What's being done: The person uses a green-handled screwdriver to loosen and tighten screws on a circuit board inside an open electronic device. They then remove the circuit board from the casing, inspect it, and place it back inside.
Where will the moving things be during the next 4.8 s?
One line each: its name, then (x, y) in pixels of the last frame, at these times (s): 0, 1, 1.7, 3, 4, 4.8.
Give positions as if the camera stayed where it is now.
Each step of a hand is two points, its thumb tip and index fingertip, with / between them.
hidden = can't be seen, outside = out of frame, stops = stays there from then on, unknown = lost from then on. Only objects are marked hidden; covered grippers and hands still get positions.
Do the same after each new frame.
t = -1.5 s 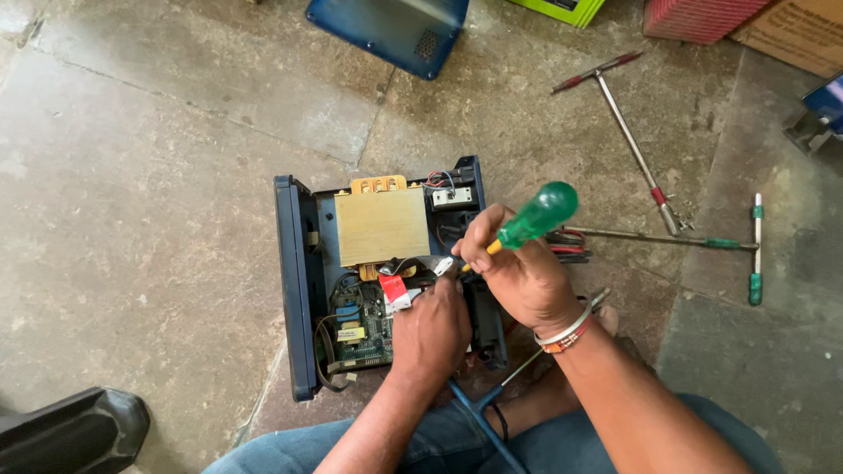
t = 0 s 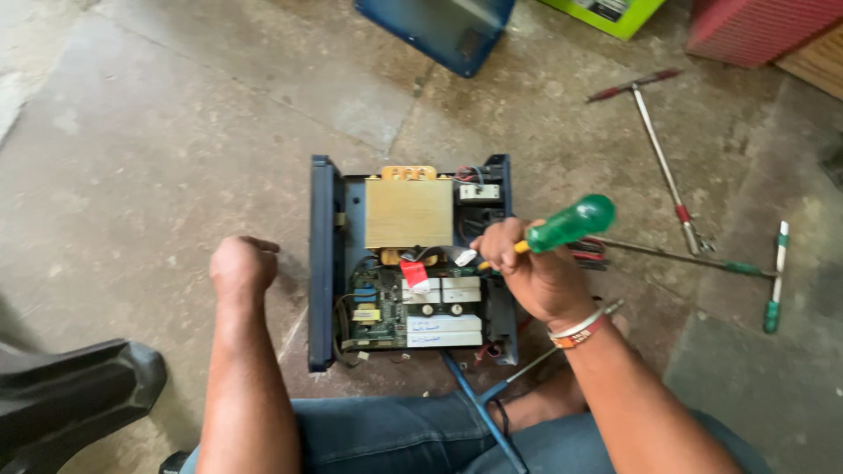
green-handled screwdriver with yellow shaft: (532, 244) (490, 222) (491, 221) (513, 248) (525, 249) (525, 252)
left hand: (263, 260)/(275, 249) (671, 225)/(668, 227) (573, 372)/(577, 361) (469, 277)/(457, 249) (450, 273)/(438, 267) (449, 266)/(441, 263)
right hand: (535, 236)/(515, 265) (516, 218)/(484, 249) (514, 214)/(492, 248) (529, 226)/(498, 251) (556, 228)/(504, 236) (547, 202)/(503, 232)

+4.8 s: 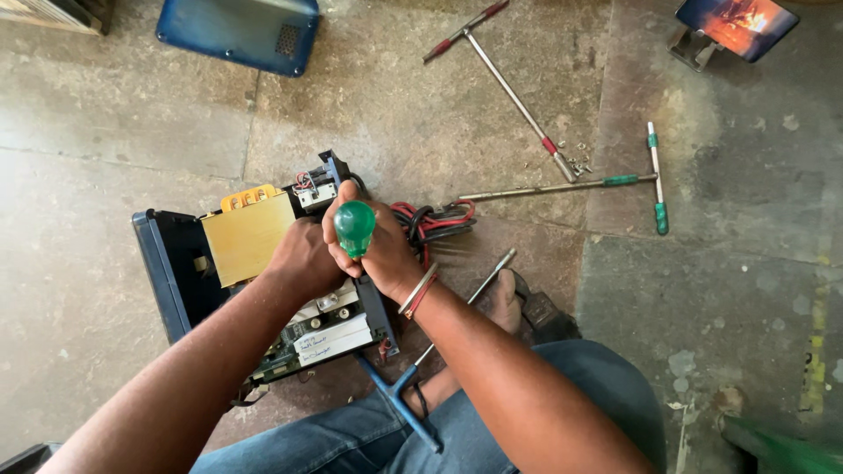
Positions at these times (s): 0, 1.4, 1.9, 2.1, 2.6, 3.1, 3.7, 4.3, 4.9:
green-handled screwdriver with yellow shaft: (356, 248) (387, 217) (390, 211) (398, 208) (397, 208) (400, 204) (404, 193) stops
left hand: (342, 268)/(335, 267) (339, 264)/(332, 266) (333, 264)/(330, 269) (333, 262)/(330, 269) (333, 264)/(328, 270) (330, 268)/(328, 270) (326, 273)/(327, 274) (329, 268)/(326, 273) (329, 266)/(328, 270)
right hand: (352, 194)/(334, 233) (390, 158)/(353, 217) (392, 157)/(357, 214) (395, 156)/(356, 210) stops

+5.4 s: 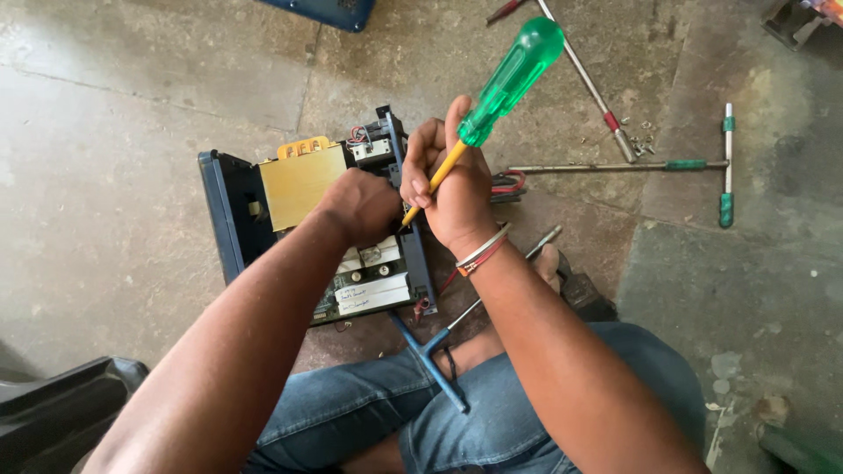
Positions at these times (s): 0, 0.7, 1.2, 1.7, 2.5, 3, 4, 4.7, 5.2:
green-handled screwdriver with yellow shaft: (466, 138) (468, 130) (468, 129) (468, 126) (340, 171) (391, 175) (397, 209) (390, 215) (380, 230)
left hand: (386, 221)/(378, 225) (384, 219)/(376, 224) (384, 222)/(375, 225) (382, 224)/(375, 225) (382, 221)/(397, 191) (336, 252)/(356, 224) (380, 218)/(392, 202) (378, 221)/(385, 217) (377, 229)/(386, 215)
right hand: (467, 104)/(419, 153) (472, 104)/(422, 153) (471, 102)/(423, 155) (471, 103)/(420, 151) (330, 187)/(328, 176) (358, 192)/(358, 180) (368, 212)/(365, 194) (365, 221)/(361, 204) (363, 238)/(343, 216)

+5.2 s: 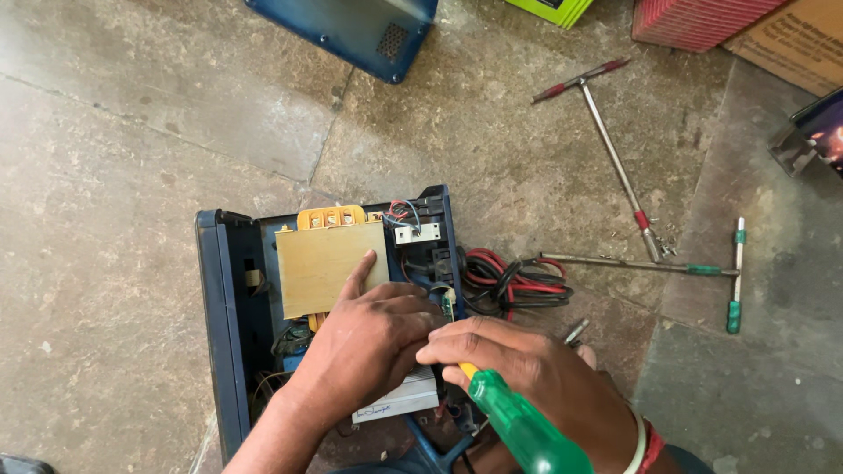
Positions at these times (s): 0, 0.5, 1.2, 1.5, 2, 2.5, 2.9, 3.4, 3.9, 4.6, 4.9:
green-handled screwdriver with yellow shaft: (478, 381) (475, 368) (481, 366) (490, 367) (471, 361) (460, 366) (457, 374) (461, 365) (591, 351) (614, 338) (625, 329)
left hand: (425, 344)/(436, 326) (428, 346)/(439, 319) (414, 364)/(429, 309) (428, 357)/(437, 331) (419, 352)/(428, 327) (405, 337)/(398, 326) (387, 320)/(385, 307) (382, 307)/(385, 295) (383, 316)/(380, 313) (396, 319)/(391, 315) (390, 320)/(387, 309)
right hand: (450, 386)/(427, 357) (453, 373)/(424, 334) (465, 364)/(438, 342) (452, 368)/(442, 343) (447, 371)/(439, 342) (471, 377)/(444, 354) (476, 380)/(457, 363) (479, 374)/(462, 356) (581, 367)/(574, 353) (599, 360)/(597, 339) (612, 356)/(609, 335)

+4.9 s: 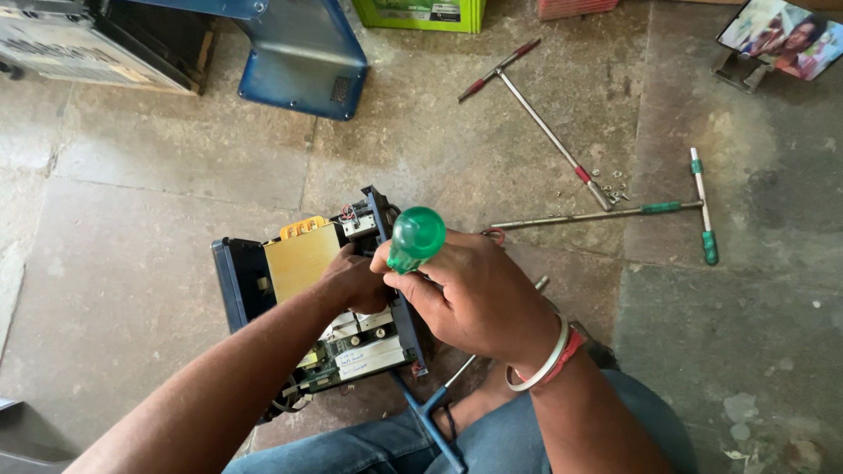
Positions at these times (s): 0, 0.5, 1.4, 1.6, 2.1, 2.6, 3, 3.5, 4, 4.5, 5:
green-handled screwdriver with yellow shaft: (402, 259) (397, 264) (396, 264) (396, 261) stops
left hand: (380, 302)/(384, 295) (390, 302)/(393, 289) (383, 301)/(393, 290) (382, 301)/(391, 294) (378, 302)/(379, 294) (380, 306)/(380, 297) (387, 296)/(385, 286) (386, 289)/(386, 284) (387, 287)/(388, 282) (389, 279)/(391, 275) (386, 279)/(390, 271)

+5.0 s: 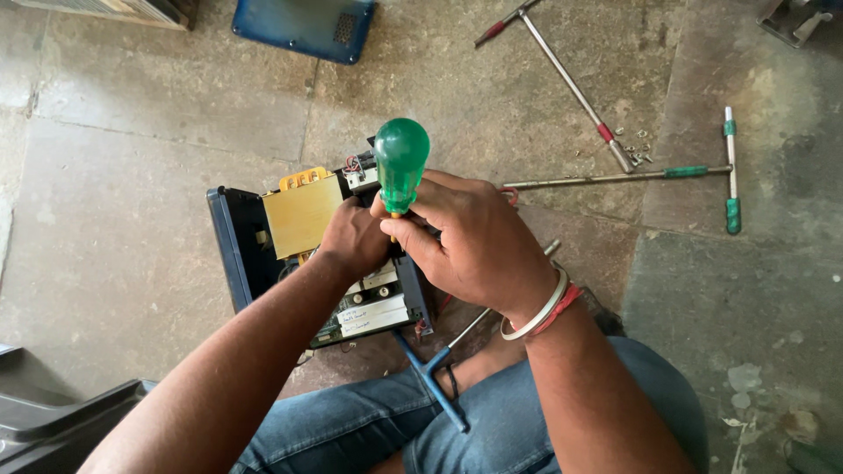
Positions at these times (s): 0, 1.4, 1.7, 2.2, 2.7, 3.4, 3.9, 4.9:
green-handled screwdriver with yellow shaft: (396, 207) (403, 199) (404, 197) (411, 192) (421, 190) (417, 227) (449, 237) (484, 238)
left hand: (391, 236)/(394, 228) (398, 234)/(412, 217) (395, 237)/(404, 226) (385, 243)/(382, 245) (393, 240)/(390, 246) (292, 255)/(292, 233) (252, 261)/(247, 242) (360, 292)/(354, 238)
right hand: (388, 221)/(381, 207) (396, 221)/(393, 208) (396, 220)/(393, 205) (394, 213)/(393, 195) (387, 218)/(386, 203) (391, 234)/(384, 220) (419, 240)/(411, 224) (483, 245)/(476, 221)

